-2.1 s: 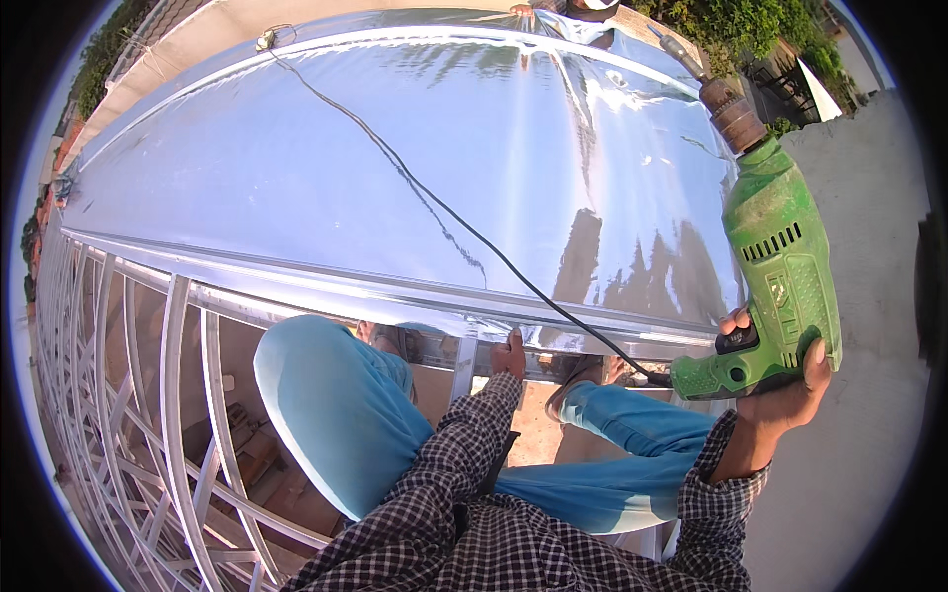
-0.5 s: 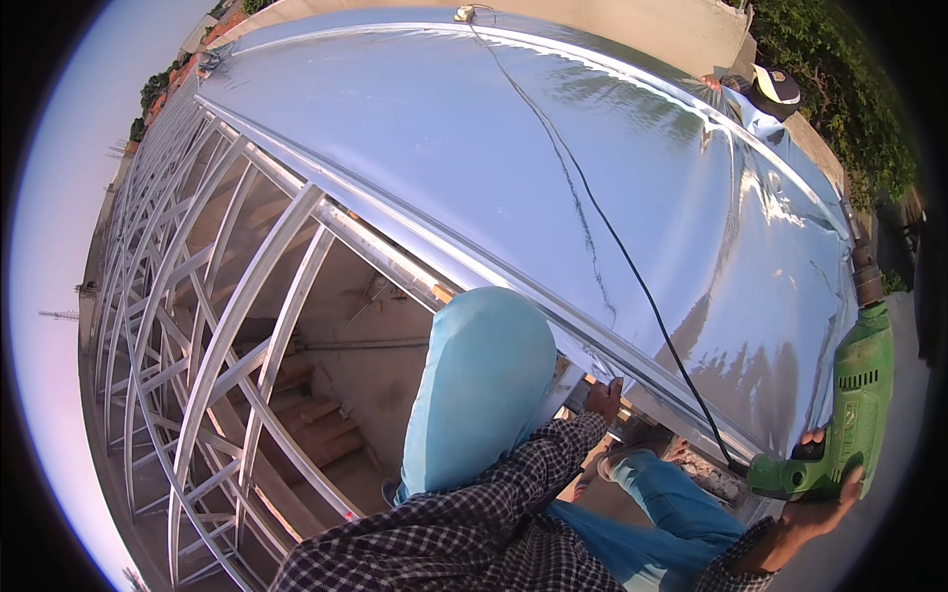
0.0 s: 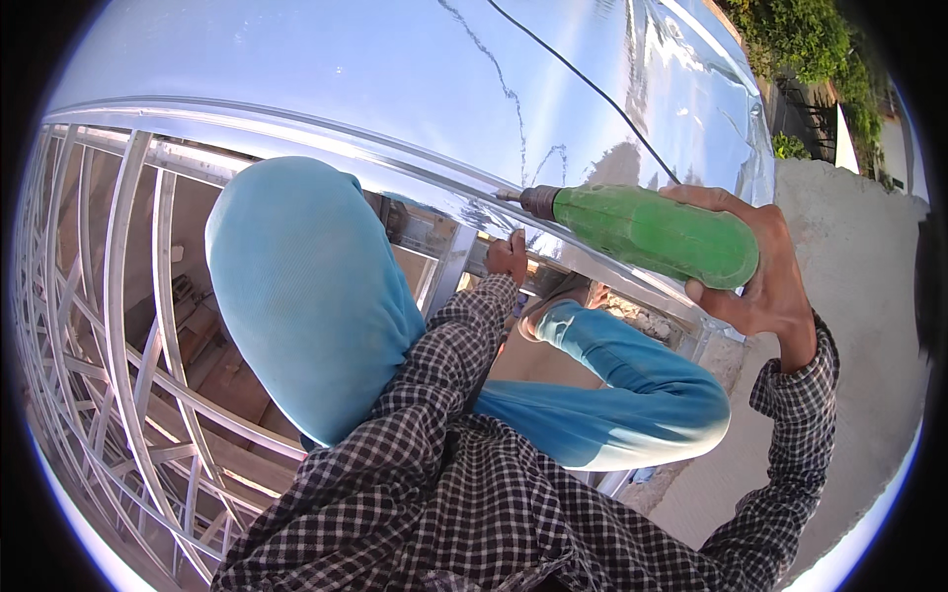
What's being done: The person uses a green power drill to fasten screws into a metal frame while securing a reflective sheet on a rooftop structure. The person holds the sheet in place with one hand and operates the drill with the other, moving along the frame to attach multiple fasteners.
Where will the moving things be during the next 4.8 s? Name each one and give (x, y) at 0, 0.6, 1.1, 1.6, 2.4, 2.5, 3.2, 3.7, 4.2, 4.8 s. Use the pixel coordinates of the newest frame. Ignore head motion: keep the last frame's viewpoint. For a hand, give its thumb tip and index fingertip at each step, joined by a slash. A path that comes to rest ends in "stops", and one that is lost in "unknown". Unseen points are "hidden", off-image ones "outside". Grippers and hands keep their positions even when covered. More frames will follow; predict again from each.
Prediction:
green corded power drill: (649, 234) (553, 200) (541, 199) (524, 215) (528, 207) stops
left hand: (522, 230)/(516, 254) (529, 230)/(524, 253) (528, 229)/(524, 252) (529, 231)/(523, 247) (536, 232)/(530, 252) stops
right hand: (694, 291)/(678, 198) (583, 224)/(569, 174) (567, 224)/(557, 174) (545, 251)/(532, 191) (553, 240)/(549, 187) (553, 241)/(549, 188) (557, 243)/(548, 188) (561, 233)/(552, 184) stops

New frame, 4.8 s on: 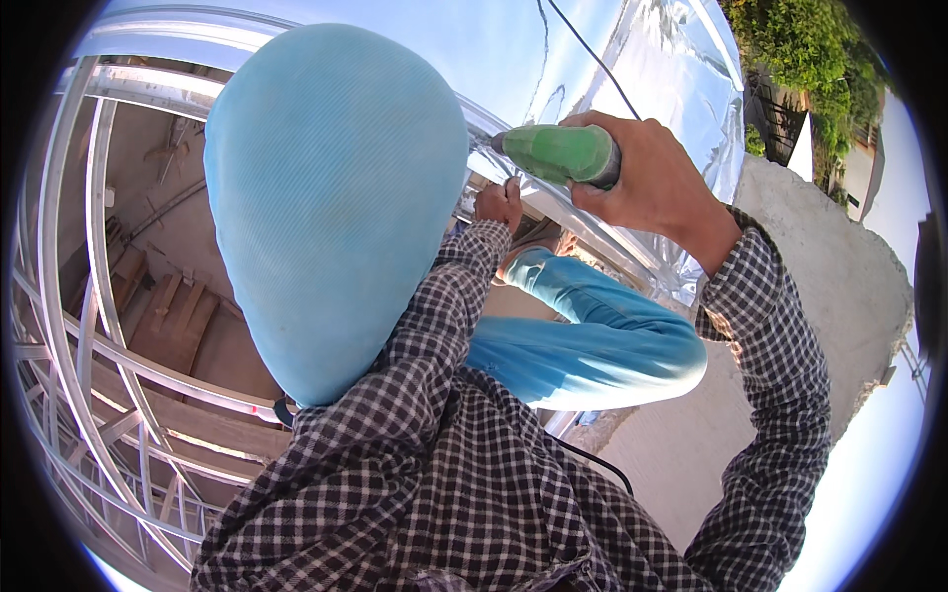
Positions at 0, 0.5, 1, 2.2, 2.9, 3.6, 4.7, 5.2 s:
green corded power drill: (560, 154) (560, 148) (560, 150) (566, 160) (565, 166) (559, 145) (818, 305) (787, 248)
left hand: (518, 178)/(506, 193) (518, 177)/(507, 196) (522, 179)/(507, 197) (524, 179)/(510, 196) (523, 177)/(514, 195) (522, 171)/(509, 189) (576, 136)/(579, 140) (600, 30)/(601, 41)
right hand: (586, 192)/(574, 137) (585, 183)/(576, 130) (586, 186)/(575, 133) (589, 198)/(581, 146) (593, 206)/(579, 146) (583, 177)/(573, 126) (814, 334)/(811, 294) (786, 274)/(772, 237)

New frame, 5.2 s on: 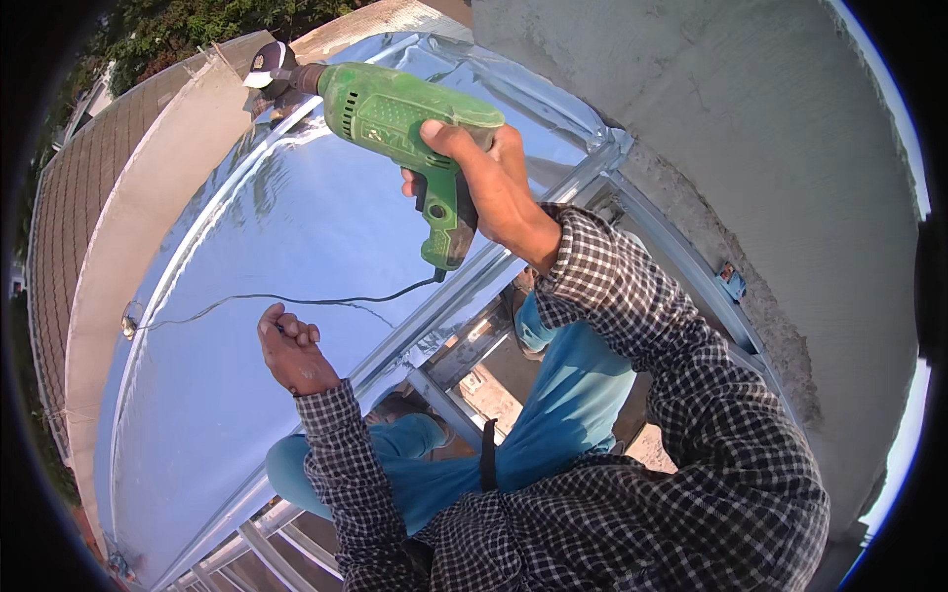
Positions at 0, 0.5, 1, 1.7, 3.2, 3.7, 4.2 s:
green corded power drill: (407, 121) (447, 202) (446, 262) (425, 249) (648, 137) stops
left hand: (265, 319)/(278, 306) (309, 267)/(340, 268) (368, 233)/(405, 225) (343, 227)/(378, 218) (501, 315)/(484, 321) (486, 308)/(473, 307) (480, 307)/(470, 306)
right hand: (433, 125)/(412, 135) (475, 194)/(458, 208) (467, 301)/(487, 243) (450, 285)/(465, 251) (652, 145)/(659, 140) stops

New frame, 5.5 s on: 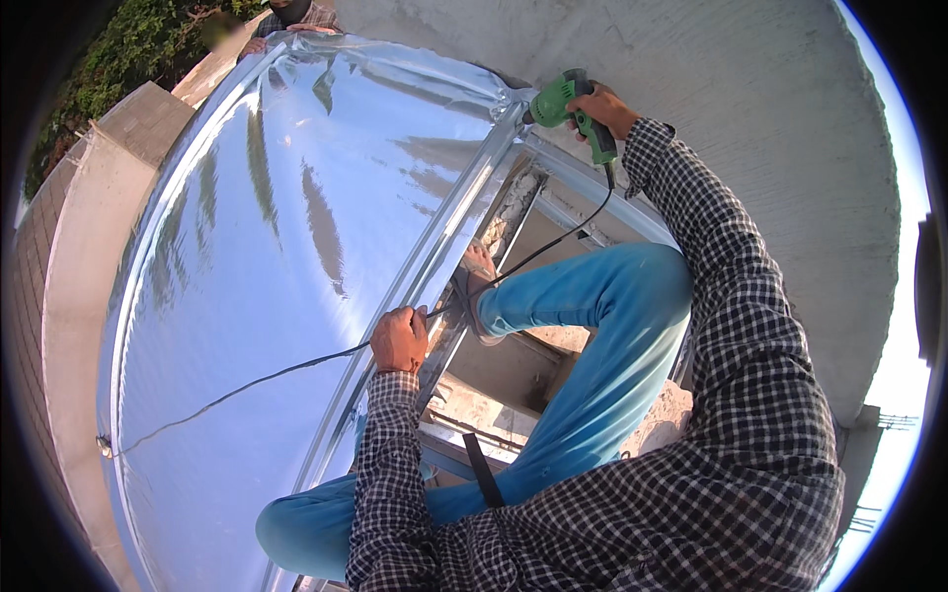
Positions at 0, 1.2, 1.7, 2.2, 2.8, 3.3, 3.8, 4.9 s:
green corded power drill: (563, 99) (608, 97) (645, 111) (662, 132) (663, 140) (663, 142) (648, 152) (606, 167)
left hand: (421, 310)/(411, 324) (437, 245)/(427, 241) (522, 124)/(524, 116) (517, 120)/(521, 112) (518, 120)/(520, 112) (519, 111)/(511, 105) (516, 120)/(517, 124) (502, 61)/(500, 73)
right hand: (570, 107)/(571, 97) (622, 114)/(625, 98) (655, 140)/(653, 138) (674, 160)/(665, 155) (676, 169)/(668, 164) (676, 170)/(666, 166) (664, 179)/(657, 178) (634, 196)/(610, 188)

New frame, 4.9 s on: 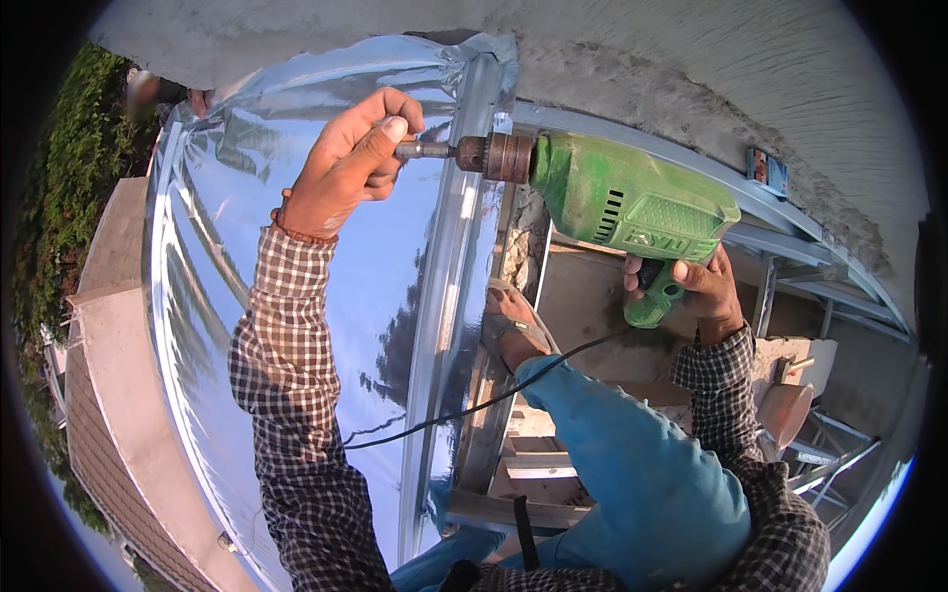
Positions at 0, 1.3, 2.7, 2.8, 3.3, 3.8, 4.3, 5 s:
green corded power drill: (634, 200) (439, 376) (435, 380) (444, 376) (439, 377) (442, 373) (449, 368) (507, 267)
small metal screw: (397, 149) (338, 282) (361, 255) (372, 248) (370, 246) (375, 240) (366, 239) (331, 151)
left hand: (396, 112)/(410, 120) (388, 291)/(404, 307) (409, 288)/(420, 302) (410, 286)/(424, 298) (420, 278)/(434, 296) (422, 271)/(438, 286) (424, 278)/(433, 296) (432, 146)/(440, 160)
right hand: (681, 264)/(646, 223) (506, 68)/(518, 56) (517, 66)/(523, 54) (525, 66)/(532, 57) (519, 86)/(542, 90) (522, 87)/(532, 89) (510, 93)/(523, 96) (581, 338)/(552, 222)

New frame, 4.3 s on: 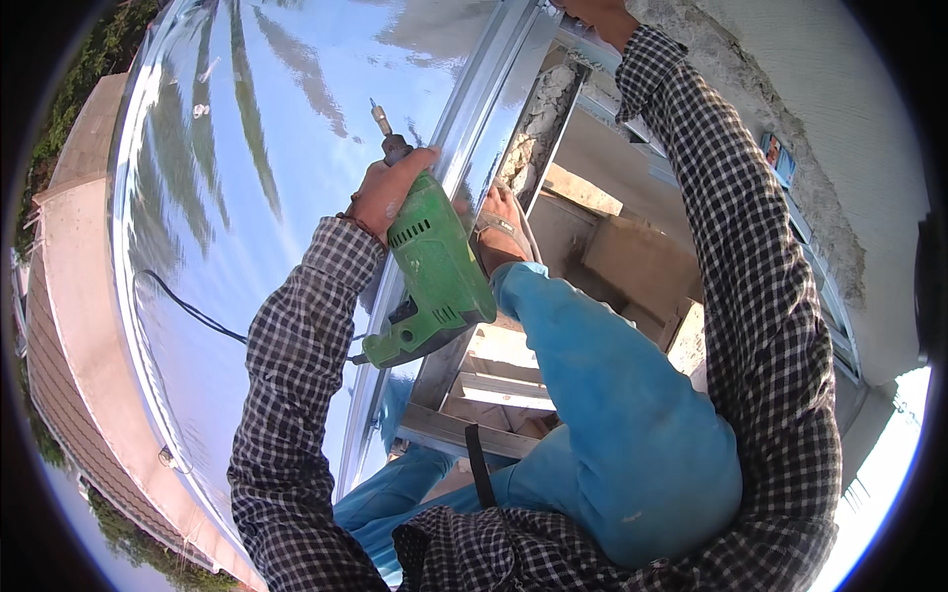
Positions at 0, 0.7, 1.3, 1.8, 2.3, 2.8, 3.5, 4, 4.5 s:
green corded power drill: (434, 259) (544, 147) hidden hidden outside outside outside outside outside
small metal screw: (373, 102) outside hidden hidden outside outside outside outside (473, 2)
left hand: (429, 154)/(431, 179) (493, 7)/(490, 29) (400, 403)/(375, 328) (545, 109)/(554, 115) (522, 50)/(552, 61) (538, 50)/(563, 58) (543, 33)/(564, 46) (537, 32)/(557, 47) (550, 42)/(549, 45)
right hand: (558, 8)/(570, 14) (625, 234)/(597, 120) unknown

